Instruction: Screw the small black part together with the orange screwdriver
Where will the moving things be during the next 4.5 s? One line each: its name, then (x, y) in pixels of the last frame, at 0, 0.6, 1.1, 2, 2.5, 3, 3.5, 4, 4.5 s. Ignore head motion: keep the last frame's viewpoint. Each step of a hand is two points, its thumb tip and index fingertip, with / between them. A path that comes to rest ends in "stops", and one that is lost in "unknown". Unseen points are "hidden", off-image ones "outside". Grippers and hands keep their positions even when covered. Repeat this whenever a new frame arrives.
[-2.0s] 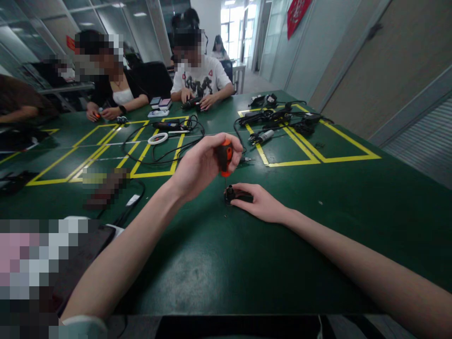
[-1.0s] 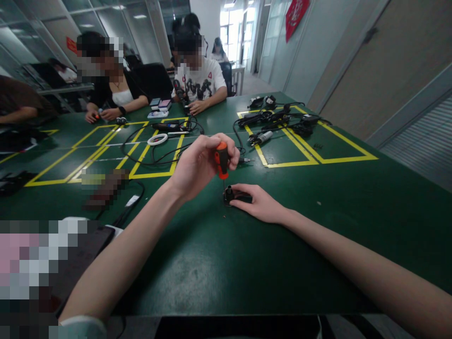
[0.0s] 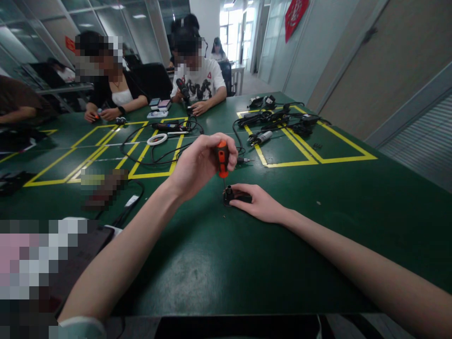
left hand: (225, 134)/(232, 152) (222, 131)/(230, 152) (226, 138)/(226, 147) (222, 134)/(232, 151) (224, 139)/(231, 154) (230, 132)/(233, 144) (240, 145)/(236, 146) (225, 154)/(251, 131) (224, 158)/(252, 135)

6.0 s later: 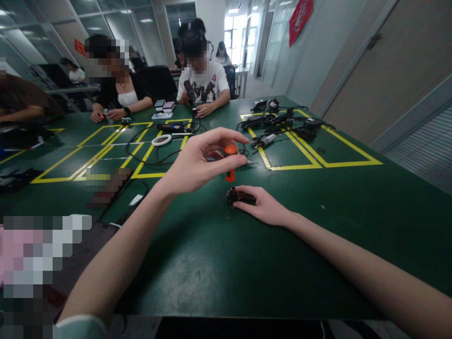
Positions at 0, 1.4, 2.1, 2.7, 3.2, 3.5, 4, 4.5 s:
left hand: (248, 161)/(249, 149) (237, 143)/(236, 152) (236, 145)/(235, 151) (235, 144)/(233, 151) (232, 140)/(236, 154) (233, 141)/(234, 149) (235, 146)/(230, 151) (232, 144)/(234, 155)

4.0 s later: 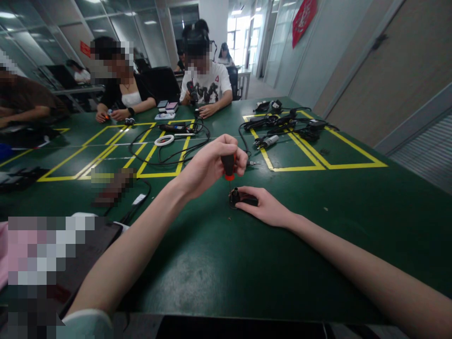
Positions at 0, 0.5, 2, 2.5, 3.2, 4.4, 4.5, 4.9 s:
left hand: (239, 147)/(234, 152) (236, 144)/(237, 156) (236, 138)/(239, 152) (238, 141)/(238, 149) (235, 141)/(235, 153) (236, 136)/(241, 152) stops

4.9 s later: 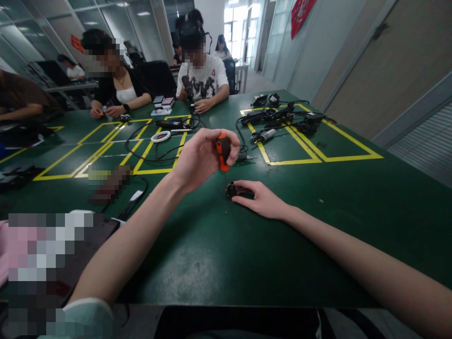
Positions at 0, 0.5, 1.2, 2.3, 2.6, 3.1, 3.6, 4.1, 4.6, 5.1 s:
left hand: (228, 128)/(234, 144) (231, 132)/(232, 146) (226, 109)/(237, 150) (231, 123)/(242, 142) (238, 134)/(234, 140) (238, 131)/(234, 140) (237, 130)/(238, 140) (237, 129)/(243, 141) (232, 128)/(244, 142) (232, 128)/(241, 145)

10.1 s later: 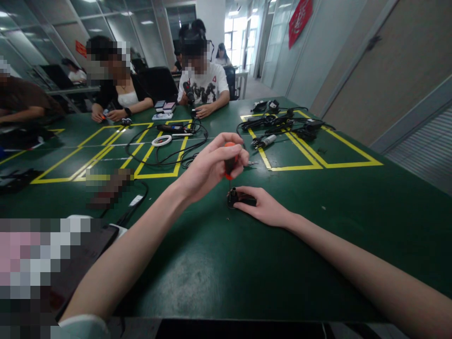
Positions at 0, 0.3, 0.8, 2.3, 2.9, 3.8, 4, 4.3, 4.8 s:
left hand: (243, 143)/(242, 146) (243, 147)/(241, 151) (240, 145)/(238, 150) (242, 143)/(240, 146) (236, 136)/(246, 151) (237, 135)/(238, 149) (239, 139)/(235, 154) (236, 134)/(237, 151) (237, 134)/(242, 150)

